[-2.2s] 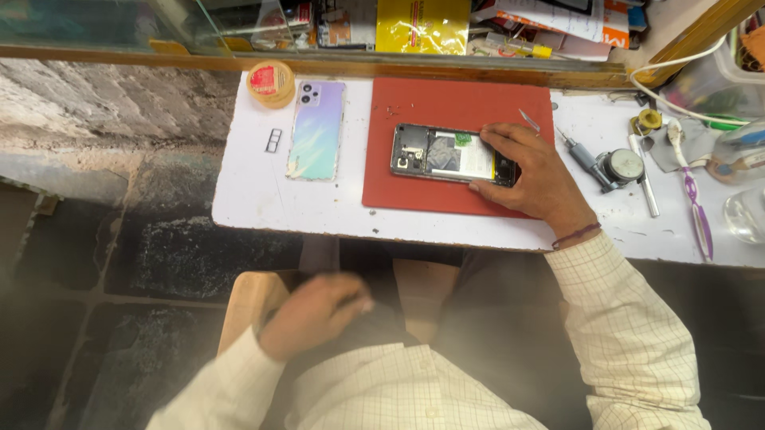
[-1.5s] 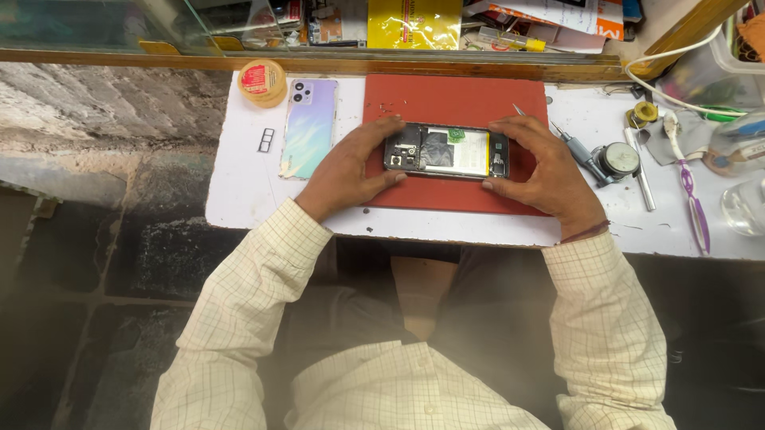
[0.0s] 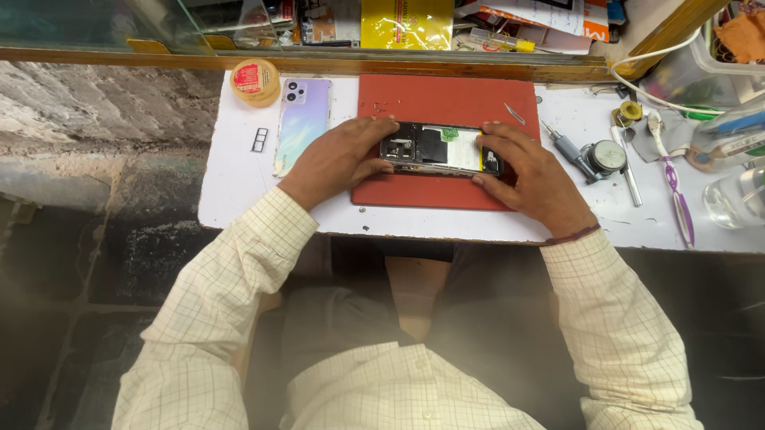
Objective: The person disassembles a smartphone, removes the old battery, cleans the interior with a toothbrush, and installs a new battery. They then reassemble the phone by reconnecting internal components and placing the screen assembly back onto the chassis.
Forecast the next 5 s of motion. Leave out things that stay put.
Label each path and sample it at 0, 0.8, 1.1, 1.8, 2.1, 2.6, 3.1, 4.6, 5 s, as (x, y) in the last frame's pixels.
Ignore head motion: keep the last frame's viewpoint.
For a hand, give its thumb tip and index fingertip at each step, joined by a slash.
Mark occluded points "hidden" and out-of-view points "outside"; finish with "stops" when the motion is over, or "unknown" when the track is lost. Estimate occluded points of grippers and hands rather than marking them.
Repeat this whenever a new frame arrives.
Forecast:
smartphone body with exposed battery: (441, 149) (448, 126) (446, 135) (450, 133) (448, 125) (449, 98) (479, 108) (489, 103) (488, 96)
black phone mid-frame: (441, 149) (448, 126) (446, 135) (450, 133) (448, 125) (449, 98) (479, 108) (489, 103) (488, 96)
left hand: (390, 170)/(393, 122) (396, 124)/(399, 110) (401, 150)/(408, 117) (393, 141)/(400, 99) (393, 116)/(413, 123) (419, 82)/(430, 67) (467, 97)/(475, 72) (478, 88)/(471, 42) (478, 70)/(474, 31)
right hand: (475, 182)/(478, 142) (490, 139)/(487, 122) (495, 148)/(489, 128) (514, 153)/(494, 131) (509, 144)/(492, 125) (463, 152)/(481, 110) (512, 74)/(516, 57) (522, 68)/(534, 46) (528, 46)/(535, 36)

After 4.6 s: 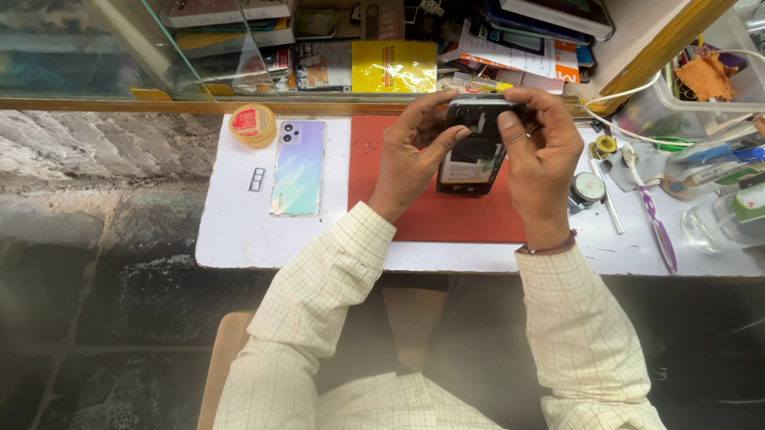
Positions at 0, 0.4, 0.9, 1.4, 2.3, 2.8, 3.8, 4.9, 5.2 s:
smartphone body with exposed battery: (475, 146) (473, 140) (470, 141) (477, 137) (482, 128) (482, 129) (486, 133) (488, 134) (487, 139)
black phone mid-frame: (475, 146) (473, 140) (470, 141) (480, 141) (485, 154) (484, 155) (490, 164) (491, 155) (489, 144)
left hand: (464, 132)/(455, 93) (462, 117)/(458, 82) (464, 106)/(465, 90) (479, 131)/(478, 90) (457, 100)/(474, 88) (471, 108)/(474, 102) (490, 142)/(488, 111) (481, 133)/(483, 116) (465, 122)/(478, 103)
right hand: (502, 116)/(511, 96) (507, 96)/(512, 88) (504, 97)/(503, 81) (502, 122)/(513, 98) (523, 151)/(524, 126) (514, 150)/(521, 127) (534, 151)/(539, 141) (516, 149)/(537, 119) (510, 137)/(530, 98)

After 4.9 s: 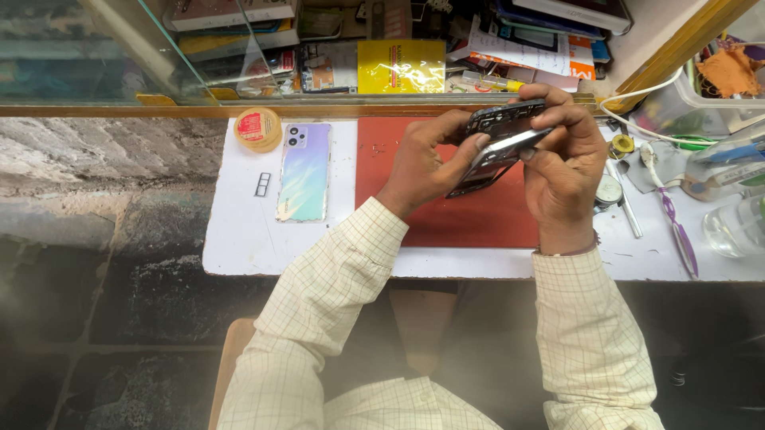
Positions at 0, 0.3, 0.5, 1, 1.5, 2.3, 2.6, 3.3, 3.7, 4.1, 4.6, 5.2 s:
smartphone body with exposed battery: (491, 140) (490, 145) (490, 145) (486, 146) (483, 142) (478, 133) (477, 134) (476, 131) (474, 121) (463, 128) (459, 128) (455, 128)
black phone mid-frame: (495, 161) (494, 151) (491, 152) (491, 150) (489, 151) (484, 142) (484, 135) (485, 136) (495, 166) (556, 153) (535, 155) (533, 156)
left hand: (484, 139)/(486, 121) (468, 129)/(481, 108) (478, 136)/(484, 111) (475, 124)/(478, 108) (459, 104)/(474, 102) (451, 88)/(464, 95) (451, 88)/(465, 88) (450, 88)/(457, 86) (446, 87)/(451, 84) (433, 85)/(441, 85) (427, 84)/(436, 84) (423, 83)/(432, 87)
right hand: (521, 155)/(543, 124) (515, 142)/(535, 102) (511, 142)/(533, 104) (531, 109)/(535, 92) (526, 119)/(536, 101) (515, 124)/(532, 88) (508, 105)/(527, 69) (508, 101)/(525, 70) (535, 149)/(559, 123) (593, 108)/(609, 83) (549, 117)/(561, 90) (547, 119)/(557, 94)

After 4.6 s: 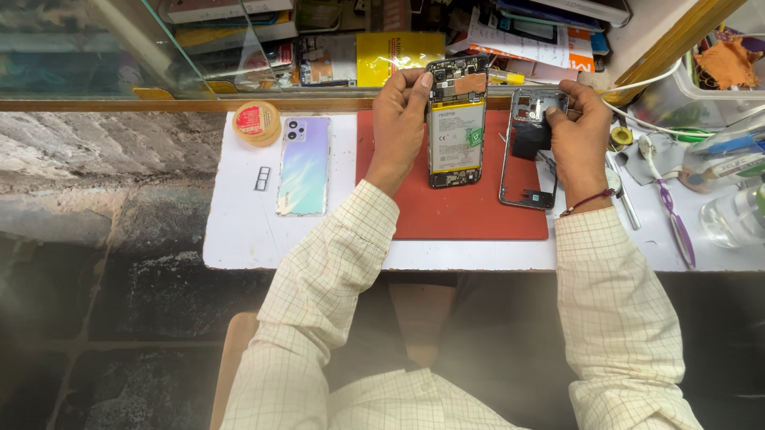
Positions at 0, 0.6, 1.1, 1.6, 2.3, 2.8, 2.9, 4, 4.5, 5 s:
black phone mid-frame: (534, 148) (532, 149) (523, 150) (523, 150) (527, 146) (529, 154) (526, 156) (550, 134) (477, 123) (464, 126)
right hand: (547, 112)/(559, 84) (546, 113)/(556, 88) (485, 94)/(486, 74) (461, 83)/(459, 65) (493, 162)/(559, 123) (492, 167)/(558, 130) (490, 166)/(556, 132) (564, 133)/(560, 125) (496, 122)/(491, 101) (481, 132)/(488, 102)

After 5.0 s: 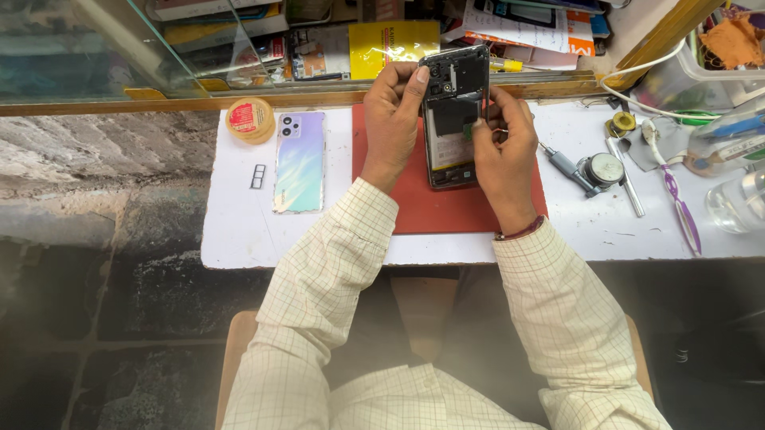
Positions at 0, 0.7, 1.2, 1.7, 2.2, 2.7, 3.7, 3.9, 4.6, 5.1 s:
black phone mid-frame: (455, 117) (458, 119) (454, 118) (515, 123) (564, 132) (560, 134) (568, 149) stops
left hand: (422, 73)/(428, 77) (426, 75)/(430, 76) (415, 69)/(426, 79) (417, 71)/(424, 75) (418, 75)/(425, 76) (412, 72)/(421, 76) (421, 76)/(428, 73) (423, 77)/(430, 75) (416, 77)/(415, 79) (396, 92)/(413, 86)
right hand: (477, 121)/(483, 90) (484, 109)/(484, 99) (482, 108)/(485, 107) (519, 103)/(522, 85) (586, 115)/(586, 103) (583, 115)/(585, 108) (444, 74)/(442, 62) (445, 79)/(446, 77) (469, 99)/(470, 85) (434, 114)/(437, 104)

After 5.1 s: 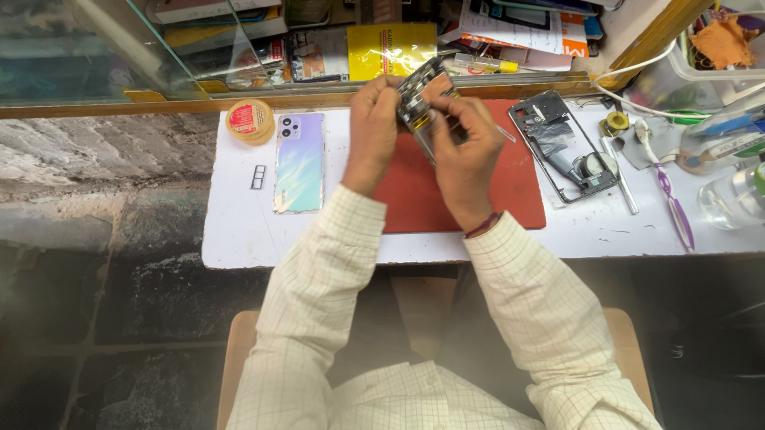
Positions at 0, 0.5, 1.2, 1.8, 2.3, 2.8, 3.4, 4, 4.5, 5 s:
smartphone body with exposed battery: (436, 119) (431, 140) stops
left hand: (394, 91)/(411, 85) (378, 122)/(397, 118) (390, 124)/(393, 123) (383, 116)/(394, 121) (387, 120)/(393, 122) stops
right hand: (431, 113)/(434, 102) (400, 132)/(402, 119) (397, 137)/(401, 126) stops

